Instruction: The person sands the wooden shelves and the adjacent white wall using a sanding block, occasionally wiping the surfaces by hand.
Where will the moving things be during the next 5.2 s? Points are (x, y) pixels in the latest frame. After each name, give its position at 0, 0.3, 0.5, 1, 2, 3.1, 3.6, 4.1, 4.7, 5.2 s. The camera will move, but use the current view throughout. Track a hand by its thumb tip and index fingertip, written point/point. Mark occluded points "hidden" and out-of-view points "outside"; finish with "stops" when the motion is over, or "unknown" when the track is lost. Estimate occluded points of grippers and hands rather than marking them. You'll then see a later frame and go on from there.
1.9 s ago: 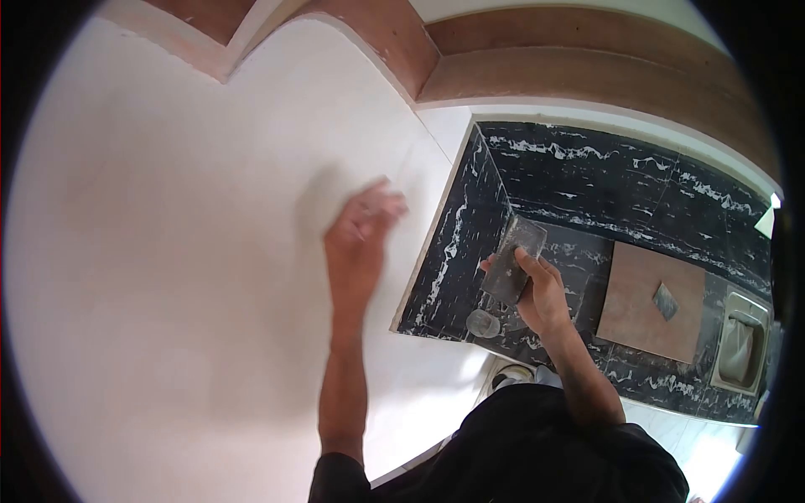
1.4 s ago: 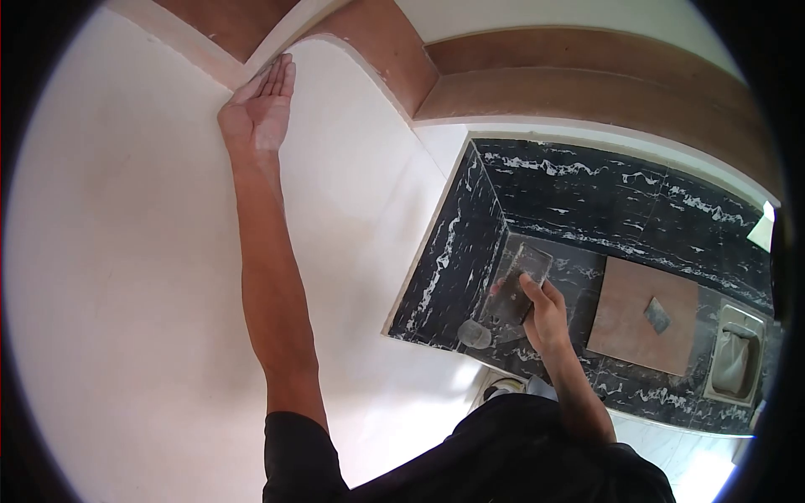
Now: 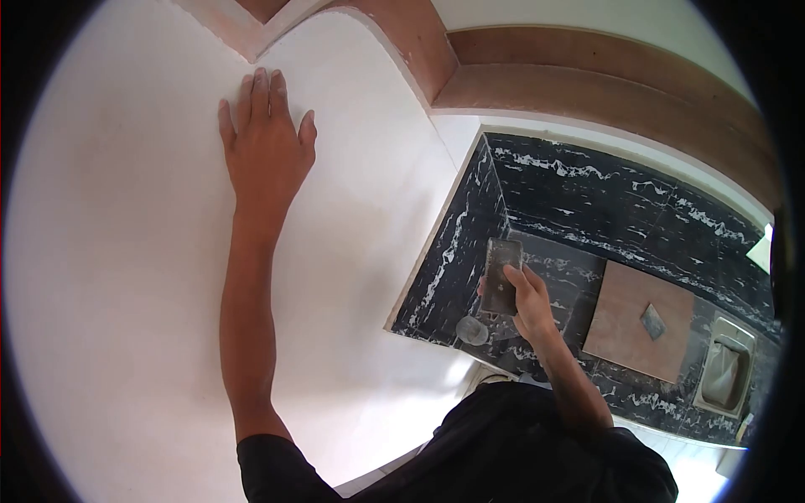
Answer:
dark rectangular sanding block: (502, 277) (472, 235) (464, 226) (450, 265) (459, 283) (482, 115) (441, 108) (605, 132) (716, 168) (695, 390)
left hand: (303, 114)/(281, 77) (401, 227)/(392, 197) (437, 264)/(425, 233) (457, 303)/(437, 255) (459, 319)/(449, 281) (435, 298)/(436, 284) (436, 297)/(439, 285) (437, 295)/(441, 283) (445, 265)/(449, 255) (639, 130)/(647, 142)
right hand: (507, 265)/(493, 263) (487, 217)/(458, 218) (484, 202)/(446, 208) (462, 249)/(448, 240) (455, 281)/(467, 267) (509, 133)/(475, 120) (463, 128)/(443, 116) (606, 157)/(579, 133) (711, 191)/(708, 167) (691, 388)/(705, 385)

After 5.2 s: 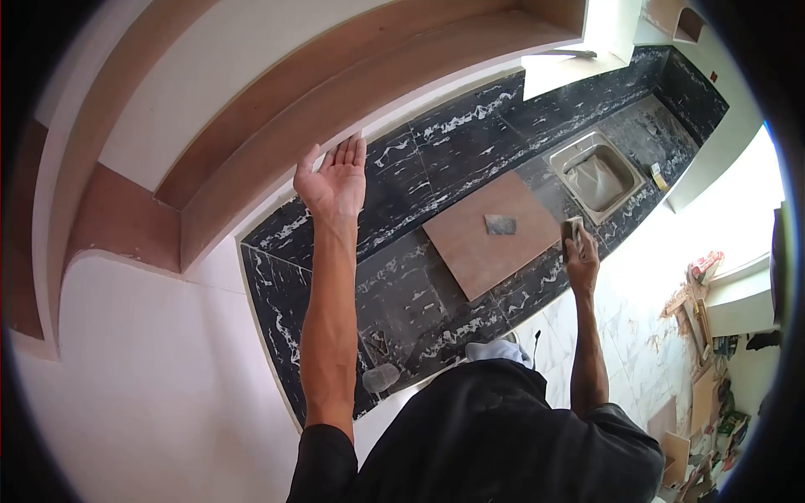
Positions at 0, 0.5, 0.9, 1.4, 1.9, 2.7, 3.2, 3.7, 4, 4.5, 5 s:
dark rectangular sanding block: (574, 236) (543, 215) (600, 255) (607, 254) (587, 234) (453, 244) (435, 247) (358, 130) (349, 166) (400, 142) (277, 173)
left hand: (311, 146)/(337, 138) (322, 137)/(350, 129) (480, 54)/(492, 64) (555, 36)/(561, 48) (491, 46)/(506, 50) (210, 230)/(222, 229) (230, 213)/(241, 216) (198, 269)/(185, 269) (280, 227)/(258, 198) (295, 222)/(270, 188) (243, 314)/(223, 305)
right hand: (569, 240)/(579, 223) (545, 221)/(554, 201) (599, 256)/(609, 243) (606, 254)/(616, 243) (585, 237)/(593, 224) (455, 244)/(453, 223) (436, 250)/(434, 227) (371, 143)/(350, 113) (365, 173)/(342, 143) (409, 156)/(389, 120) (283, 178)/(259, 175)

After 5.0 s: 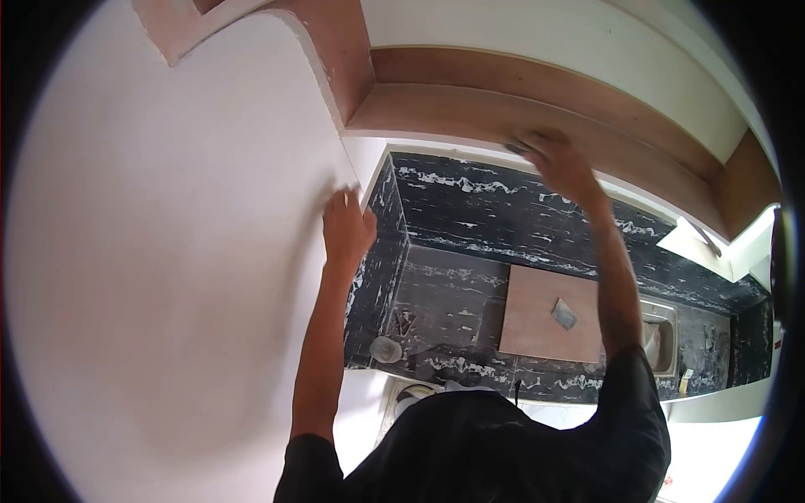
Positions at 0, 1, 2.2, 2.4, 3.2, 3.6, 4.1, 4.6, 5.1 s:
dark rectangular sanding block: (523, 146) (483, 134) (643, 178) (598, 155) (464, 122) (702, 204) (711, 210) (671, 198) (689, 186)
left hand: (367, 211)/(357, 189) (366, 281)/(368, 269) (390, 169)/(388, 135) (368, 231)/(364, 206) (369, 278)/(372, 267) (368, 281)/(371, 270) (366, 281)/(368, 273) (372, 281)/(373, 273) (378, 281)/(374, 272)
right hand: (522, 153)/(509, 133) (489, 141)/(475, 124) (646, 184)/(646, 168) (604, 163)/(603, 146) (474, 149)/(464, 128) (691, 191)/(695, 192) (691, 196)/(696, 193) (687, 208)/(682, 197) (687, 194)/(683, 191)

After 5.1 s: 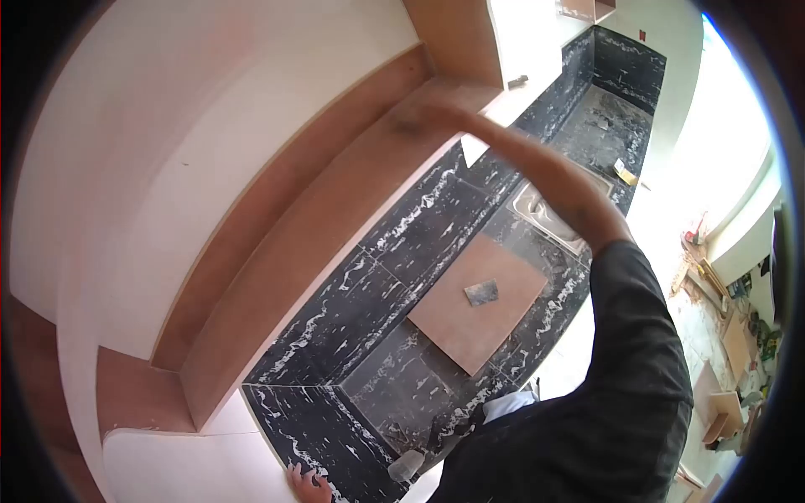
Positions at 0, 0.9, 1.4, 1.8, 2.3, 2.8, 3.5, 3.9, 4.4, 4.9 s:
dark rectangular sanding block: (407, 119) (424, 86) (433, 83) (430, 90) (354, 146) (311, 199) (259, 274) (385, 142) (525, 315) (497, 352)
left hand: (319, 475)/(312, 471) (317, 478)/(313, 475) (318, 476)/(313, 471) (316, 476)/(312, 473) (318, 476)/(314, 474) (316, 477)/(313, 473) (317, 477)/(312, 474) (268, 460)/(257, 451) (208, 352)/(204, 344) (415, 314)/(405, 307)
right hand: (413, 131)/(409, 132) (418, 102)/(422, 101) (441, 88)/(433, 85) (426, 98)/(428, 90) (349, 164)/(344, 148) (258, 302)/(259, 294) (266, 269)/(268, 263) (395, 145)/(385, 135) (530, 313)/(523, 284) (497, 351)/(490, 332)

